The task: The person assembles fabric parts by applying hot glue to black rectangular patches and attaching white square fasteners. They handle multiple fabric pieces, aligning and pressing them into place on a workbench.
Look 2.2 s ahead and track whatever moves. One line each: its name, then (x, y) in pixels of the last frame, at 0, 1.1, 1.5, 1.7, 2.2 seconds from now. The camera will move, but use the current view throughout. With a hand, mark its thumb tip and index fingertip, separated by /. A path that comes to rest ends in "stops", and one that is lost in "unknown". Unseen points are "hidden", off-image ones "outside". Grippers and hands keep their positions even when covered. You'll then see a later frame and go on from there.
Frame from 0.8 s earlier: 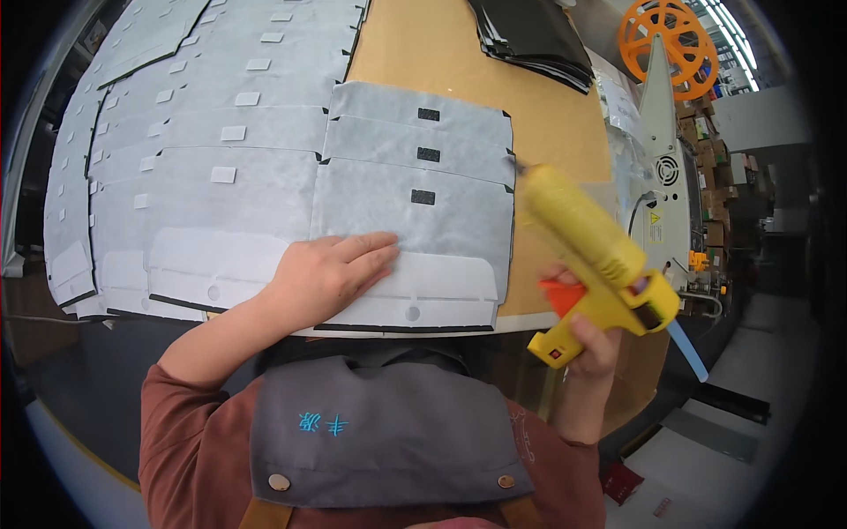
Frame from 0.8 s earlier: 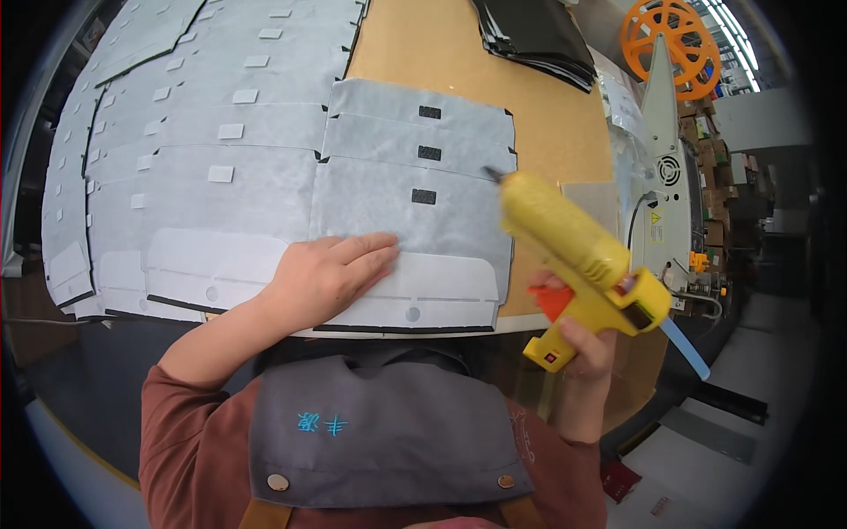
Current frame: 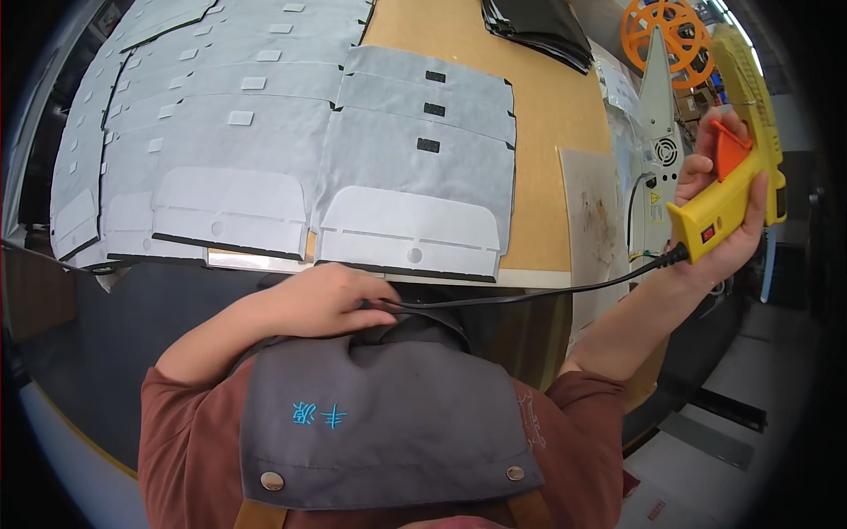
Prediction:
yellow hot glue gun: (748, 145) (522, 200) (518, 198) (518, 200) (525, 201)
left hand: (388, 322)/(392, 302) (365, 206)/(386, 187) (367, 205)/(382, 185) (367, 206)/(382, 186) (375, 216)/(389, 192)
right hand: (764, 186)/(739, 124) (521, 248)/(512, 203) (518, 245)/(507, 201) (518, 246)/(509, 203) (524, 251)/(515, 211)

